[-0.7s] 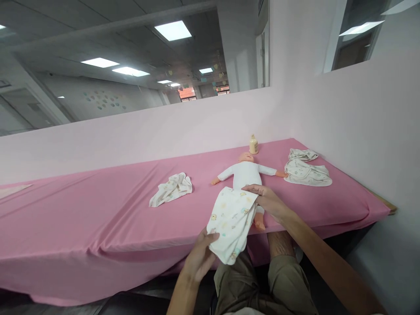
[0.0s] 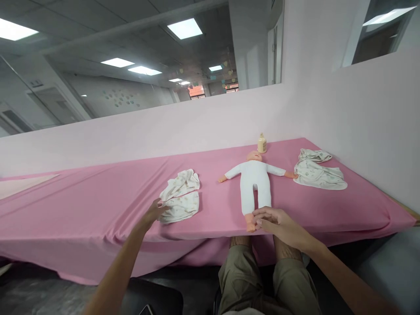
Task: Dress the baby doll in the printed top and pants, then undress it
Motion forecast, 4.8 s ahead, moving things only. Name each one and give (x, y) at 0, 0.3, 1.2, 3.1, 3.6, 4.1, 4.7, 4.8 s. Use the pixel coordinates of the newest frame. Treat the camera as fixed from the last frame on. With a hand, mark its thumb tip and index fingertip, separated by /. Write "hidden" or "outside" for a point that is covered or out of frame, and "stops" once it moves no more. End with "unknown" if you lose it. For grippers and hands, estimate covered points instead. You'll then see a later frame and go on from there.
white printed baby pants: (189, 212) (181, 210) (178, 211) (177, 204) stops
white printed baby top: (319, 176) (319, 176) (319, 176) (259, 168) (238, 199) (246, 213) (252, 211) (251, 210)
right hand: (256, 220)/(250, 217) (269, 218)/(262, 214) (283, 237)/(276, 236) (264, 162)/(266, 161) (297, 179)/(294, 183) (288, 195)/(287, 190) (276, 198)/(281, 199) (277, 194)/(280, 196)

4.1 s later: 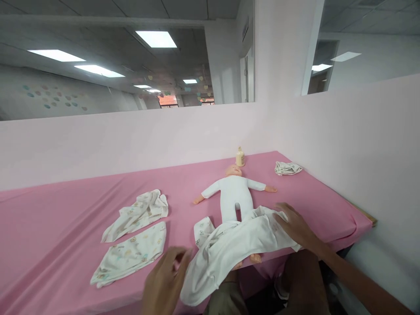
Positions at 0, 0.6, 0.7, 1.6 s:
white printed baby top: (233, 245) (239, 239) (239, 239) (187, 218)
left hand: (188, 253)/(184, 260) (213, 223)/(210, 228) (209, 222)/(205, 228) (164, 206)/(161, 209)
right hand: (275, 213)/(272, 206) (263, 217)/(267, 217) (263, 213)/(267, 214) (214, 185)/(213, 184)

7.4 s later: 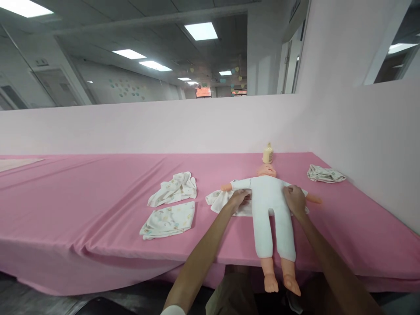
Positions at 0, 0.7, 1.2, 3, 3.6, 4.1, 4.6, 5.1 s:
white printed baby top: (244, 203) (236, 202) (237, 202) (243, 199) (245, 189) (281, 198) stops
baby doll: (270, 199) (271, 197) (271, 196) (269, 197) (269, 195) (269, 193) (266, 193) (261, 195)
left hand: (251, 192)/(249, 194) (225, 184)/(224, 189) (233, 184)/(230, 184) (244, 182)/(244, 180) (299, 195)/(302, 189) (298, 182)/(299, 180) (294, 185)/(295, 180) (294, 189)/(290, 184)
right hand: (286, 187)/(285, 189) (237, 187)/(235, 181) (235, 184)/(236, 180) (256, 190)/(250, 188) (302, 207)/(300, 208) (327, 199)/(321, 199) (301, 198)/(299, 198) (321, 187)/(318, 185)

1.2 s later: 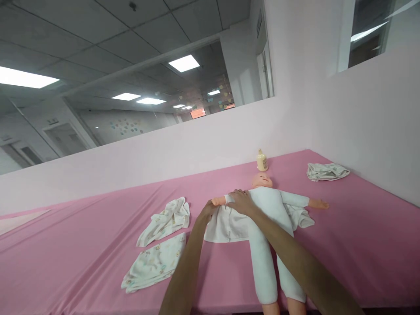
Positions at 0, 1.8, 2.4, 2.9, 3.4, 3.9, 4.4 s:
white printed baby top: (234, 224) (237, 221) (240, 206) (283, 209) (282, 211) (286, 211) hidden
baby doll: (270, 210) (266, 213) (267, 209) (264, 209) (262, 209) (257, 212) (258, 211)
left hand: (226, 204)/(223, 204) (234, 201)/(235, 197) (302, 203)/(304, 194) (295, 189)/(296, 186) (292, 193)/(292, 186) (293, 197)/(289, 192) (299, 193)/(299, 188)
right hand: (227, 203)/(229, 198) (249, 207)/(244, 205) (308, 217)/(306, 218) (335, 202)/(329, 203) (306, 206)/(304, 205) (325, 188)/(322, 187) unknown

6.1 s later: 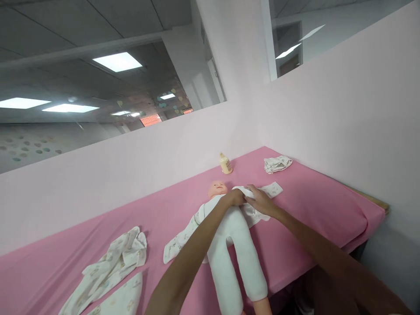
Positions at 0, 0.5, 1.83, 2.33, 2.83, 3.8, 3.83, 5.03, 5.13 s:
white printed baby top: (248, 210) (241, 209) (216, 233) (220, 230) (216, 233) (219, 229) stops
right hand: (247, 198)/(243, 189) (257, 220)/(261, 222) (233, 216)/(239, 220) unknown

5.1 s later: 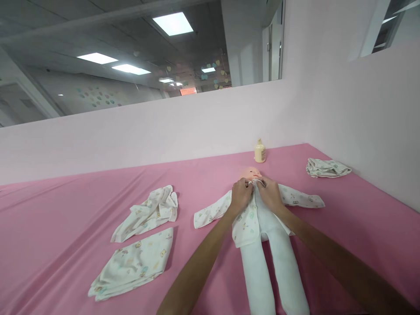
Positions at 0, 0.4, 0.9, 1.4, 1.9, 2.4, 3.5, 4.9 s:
left hand: (249, 185)/(251, 189) (249, 184)/(251, 187) (251, 186)/(253, 186) (250, 181)/(249, 181) (251, 183)/(249, 181) (255, 189)/(252, 183) (248, 188)/(248, 196) (256, 190)/(256, 197)
right hand: (257, 181)/(252, 181) (257, 180)/(254, 180) (254, 185)/(249, 187) (257, 189)/(248, 188) (256, 189)/(249, 184) (262, 189)/(257, 186) (266, 194)/(270, 201) (264, 201)/(251, 193)

